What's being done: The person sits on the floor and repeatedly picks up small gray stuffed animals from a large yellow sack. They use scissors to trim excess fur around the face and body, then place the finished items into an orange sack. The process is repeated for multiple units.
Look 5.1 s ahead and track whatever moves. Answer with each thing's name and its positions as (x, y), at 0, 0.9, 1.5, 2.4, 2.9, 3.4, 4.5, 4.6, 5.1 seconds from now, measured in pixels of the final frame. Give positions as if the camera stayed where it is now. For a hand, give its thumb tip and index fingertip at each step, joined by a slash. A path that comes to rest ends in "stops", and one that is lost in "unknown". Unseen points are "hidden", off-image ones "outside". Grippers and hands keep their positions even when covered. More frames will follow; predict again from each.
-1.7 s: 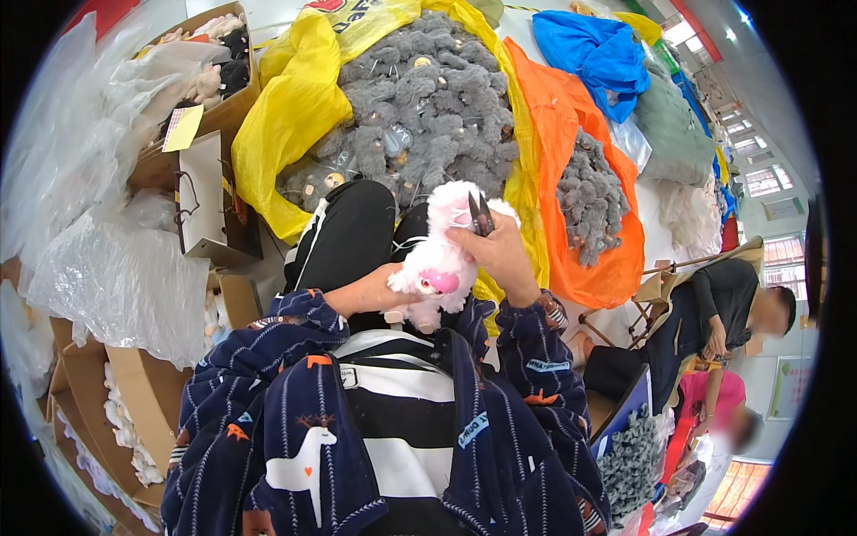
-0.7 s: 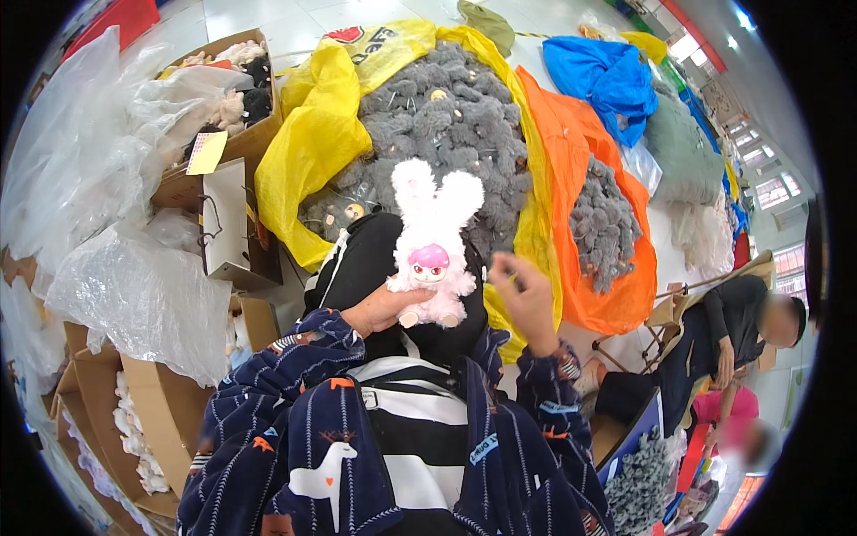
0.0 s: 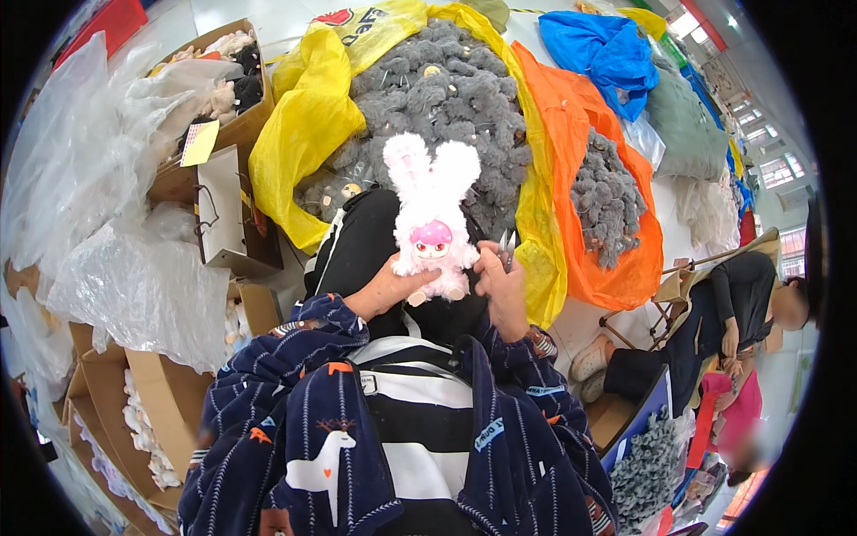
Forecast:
pink plush bunny doll: (433, 225) (437, 250) (434, 213) (425, 207) (405, 218) (406, 216) (628, 197) (610, 245) (610, 245)
small black thread snips: (506, 251) (465, 265) (505, 257) (456, 285) (474, 269) (462, 274) (540, 229) (523, 224) (473, 166)
left hand: (437, 275)/(442, 256) (445, 303)/(455, 283) (432, 257)/(439, 235) (403, 231)/(412, 211) (420, 251)/(431, 236) (418, 244)/(413, 213) (418, 223)/(432, 223) (420, 226)/(434, 226) (421, 227)/(433, 219)
right hand: (482, 258)/(479, 247) (444, 283)/(459, 229) (488, 254)/(481, 248) (448, 283)/(450, 274) (444, 275)/(452, 249) (431, 287)/(445, 262) (539, 222)/(533, 222) (518, 217)/(513, 219) (460, 169)/(459, 175)

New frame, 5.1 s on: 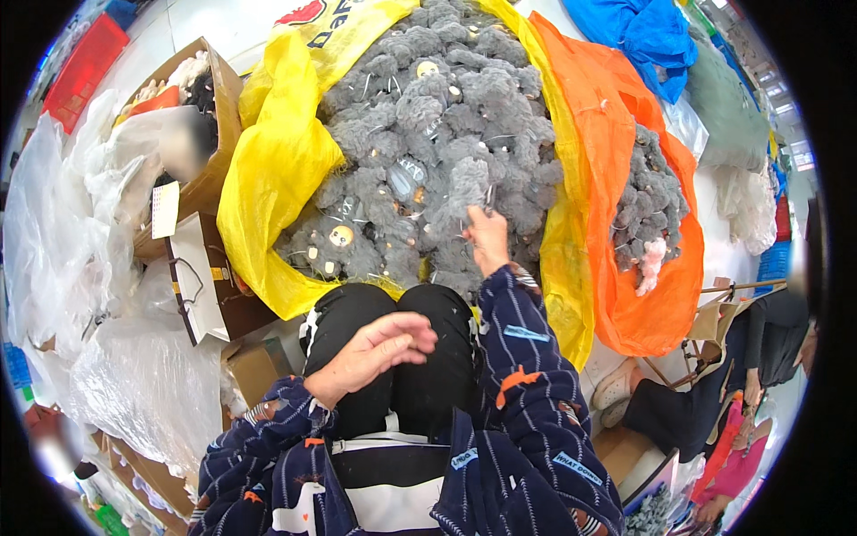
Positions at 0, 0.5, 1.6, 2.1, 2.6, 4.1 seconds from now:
small black thread snips: (487, 204) (526, 391) (470, 373) (486, 372) (474, 364) hidden
gray plush bunny doll: (469, 188) (433, 377) (410, 396) (425, 382) (423, 373) (422, 356)
left hand: (403, 338)/(423, 318) (402, 386)/(416, 372) (375, 368)/(377, 350) (398, 411)/(403, 385) (320, 379)/(302, 344) (421, 390)/(426, 360)
right hand: (470, 209)/(469, 216) (491, 402)/(486, 387) (426, 374)/(433, 354) (442, 370)/(448, 353) (420, 400)/(438, 348) (420, 384)/(429, 361)

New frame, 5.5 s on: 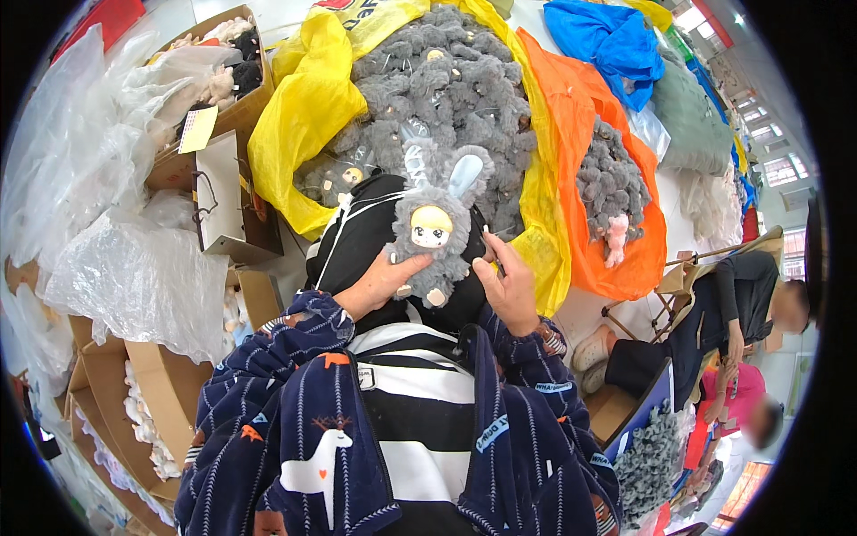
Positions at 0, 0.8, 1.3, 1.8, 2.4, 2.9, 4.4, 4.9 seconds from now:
small black thread snips: (489, 249) (482, 257) (474, 267) stops
gray plush bunny doll: (433, 225) (435, 240) stops
left hand: (428, 257)/(431, 242) (429, 267)/(430, 245) (426, 261)/(421, 235) (426, 261)/(419, 230) (428, 262)/(419, 226) stops
right hand: (477, 259)/(482, 242) (466, 258)/(478, 239) (466, 271)/(476, 247) stops

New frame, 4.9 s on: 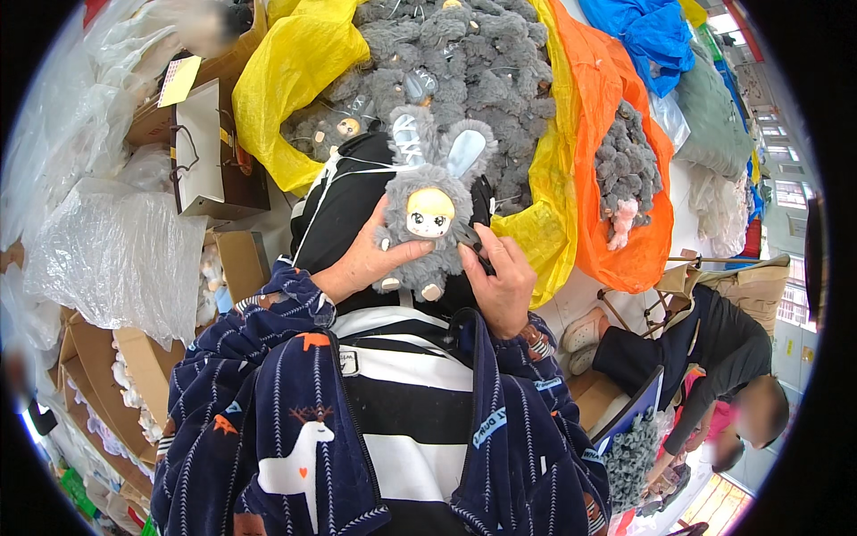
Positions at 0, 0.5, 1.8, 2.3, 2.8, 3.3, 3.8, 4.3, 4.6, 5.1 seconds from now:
right hand: (466, 252)/(480, 228) (458, 250)/(471, 227) (471, 256)/(483, 234) (469, 254)/(482, 231) (470, 245)/(476, 227) (468, 260)/(481, 237) (466, 260)/(480, 238) (455, 254)/(460, 244) stops

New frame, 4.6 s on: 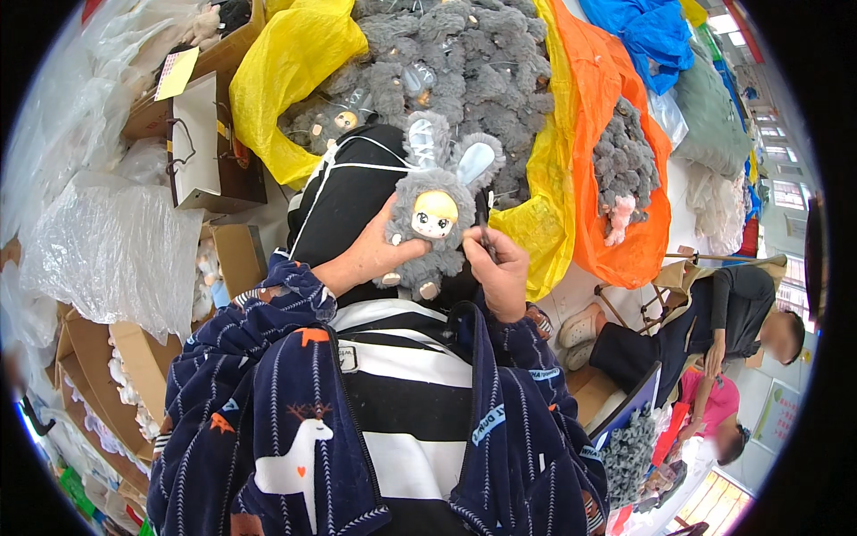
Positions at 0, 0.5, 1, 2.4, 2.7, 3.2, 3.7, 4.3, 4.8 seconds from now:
small black thread snips: (486, 243) (479, 243) (492, 245) (475, 241) (481, 241) (481, 254) (480, 254) (479, 251) (527, 236)
left hand: (427, 247)/(422, 192) (428, 251)/(421, 195) (430, 250)/(424, 194) (428, 250)/(426, 199) (428, 249)/(426, 199) (427, 247)/(425, 197) (428, 246)/(426, 198) (430, 248)/(427, 200) (433, 250)/(434, 214)
right hand: (464, 245)/(466, 238) (462, 237)/(464, 235) (474, 242)/(481, 232) (471, 250)/(483, 231) (472, 251)/(481, 235) (464, 253)/(474, 237) (464, 252)/(475, 237) (465, 250)/(474, 238) (508, 221)/(514, 216)

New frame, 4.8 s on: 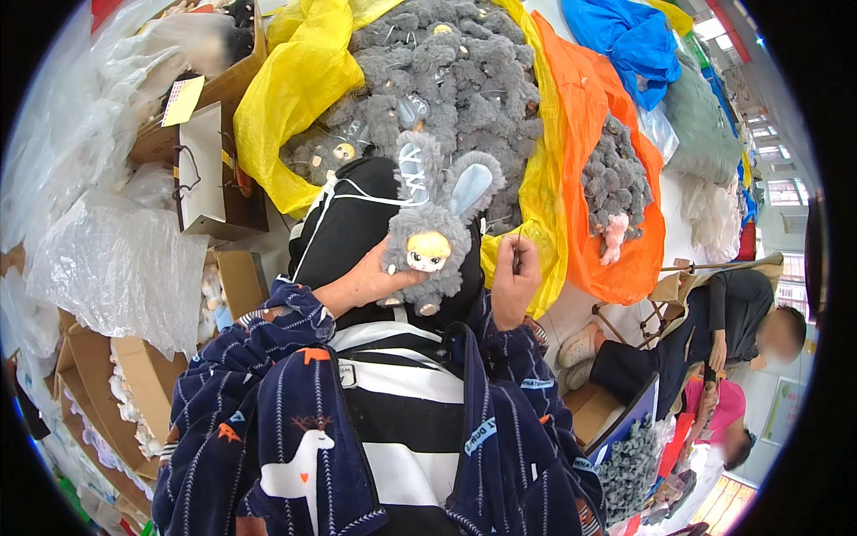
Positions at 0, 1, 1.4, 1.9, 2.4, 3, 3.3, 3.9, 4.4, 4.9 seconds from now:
small black thread snips: (516, 259) (473, 260) (452, 289) (468, 266) (463, 265) (455, 269) stops
gray plush bunny doll: (430, 233) (415, 197) (383, 197) (406, 210) (407, 208) (421, 222) stops
left hand: (427, 275)/(427, 241) (411, 258)/(412, 213) (375, 212)/(391, 197) (402, 219)/(414, 203) (414, 239)/(408, 205) (408, 231)/(408, 202) stops
right hand: (497, 245)/(503, 240) (448, 265)/(451, 259) (436, 282)/(441, 265) (434, 275)/(448, 245) (428, 278)/(443, 250) (443, 274)/(455, 253) (445, 276)/(456, 255) unknown

